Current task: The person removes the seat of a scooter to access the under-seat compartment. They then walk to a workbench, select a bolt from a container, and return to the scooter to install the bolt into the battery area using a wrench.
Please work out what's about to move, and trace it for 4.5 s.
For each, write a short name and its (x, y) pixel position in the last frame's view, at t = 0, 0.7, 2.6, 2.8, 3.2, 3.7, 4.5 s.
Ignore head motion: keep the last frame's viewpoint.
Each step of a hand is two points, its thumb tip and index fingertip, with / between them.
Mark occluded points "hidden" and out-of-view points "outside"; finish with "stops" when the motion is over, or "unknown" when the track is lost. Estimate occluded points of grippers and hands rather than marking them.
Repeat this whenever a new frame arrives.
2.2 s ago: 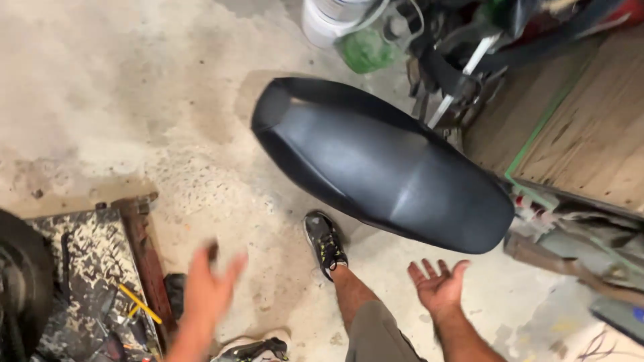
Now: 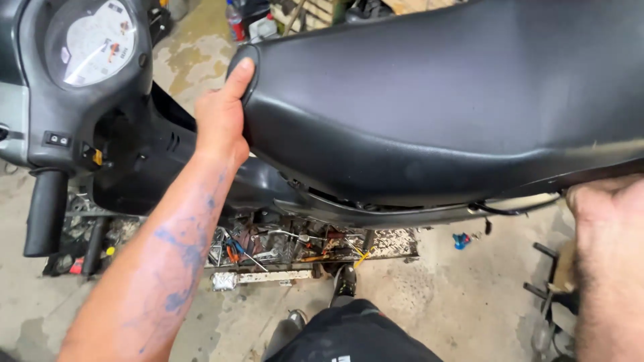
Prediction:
black scooter seat: (473, 106) (434, 134) (431, 143) (376, 171) (424, 150) (417, 155) (440, 159)
key with blue keychain: (465, 239) (465, 239) (465, 239) (465, 239) (465, 239) (465, 239) (478, 240)
left hand: (248, 63)/(249, 79) (285, 114)/(277, 126) unknown
right hand: (572, 188)/(580, 190) (539, 157)/(519, 149) (522, 187)/(513, 211) (615, 100)/(618, 99) (559, 113)/(569, 120) (551, 120)/(562, 112) (560, 133)/(555, 109)

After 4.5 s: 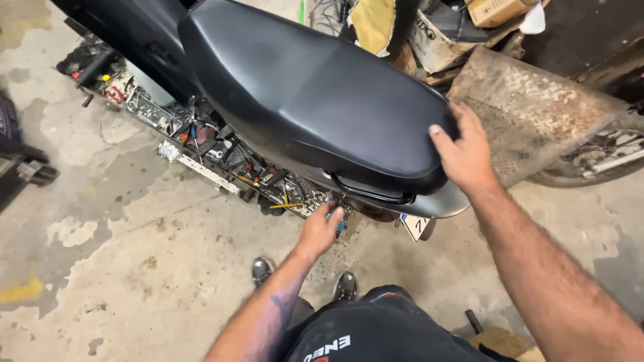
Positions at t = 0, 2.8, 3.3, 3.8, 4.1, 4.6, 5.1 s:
black scooter seat: (317, 101) outside stops
black plastic storage tub: hidden (283, 83) (283, 83) (280, 84) (285, 90) (290, 105) (285, 101)
key with blue keychain: (337, 219) (325, 199) stops
right hand: (435, 130)/(451, 104) outside (333, 93)/(334, 88) (370, 72)/(377, 68) (368, 69)/(367, 64) (369, 88)/(371, 86) (365, 78)/(377, 90)

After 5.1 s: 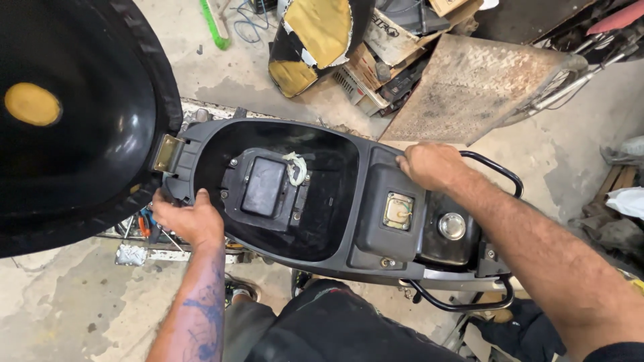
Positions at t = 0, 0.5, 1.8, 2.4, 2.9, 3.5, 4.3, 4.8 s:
small metal bolt: (385, 262) (385, 262) (384, 262) (383, 263) (383, 263) (385, 263) (385, 264) (421, 278)
left hand: (203, 192)/(161, 190) (367, 254)/(359, 208) (365, 252)/(357, 208) (366, 286)/(355, 212) (357, 285)/(354, 216) stops
right hand: (400, 161)/(413, 165) (399, 162)/(408, 165) (387, 270)/(390, 262) (388, 269)/(389, 264) (387, 270)/(390, 262) (386, 269)/(390, 268) (392, 271)/(394, 267) (431, 280)/(432, 273)

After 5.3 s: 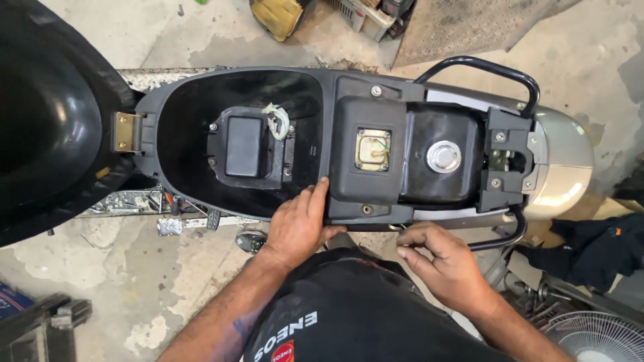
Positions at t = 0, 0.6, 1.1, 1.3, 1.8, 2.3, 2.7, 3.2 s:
small metal bolt: (401, 228) (369, 211) stops
left hand: (344, 231)/(323, 179) (343, 231)/(325, 179) (338, 231)/(323, 181) (337, 230)/(325, 182) (335, 229)/(325, 182) (335, 228)/(325, 182) (333, 230)/(324, 183) (325, 224)/(318, 193)
right hand: (400, 251)/(402, 243) (378, 217)/(378, 213) (373, 219)/(382, 216) (374, 225)/(383, 221) (381, 222)/(386, 217) (375, 225)/(389, 223) (372, 227)/(382, 229) (391, 223)/(396, 219)

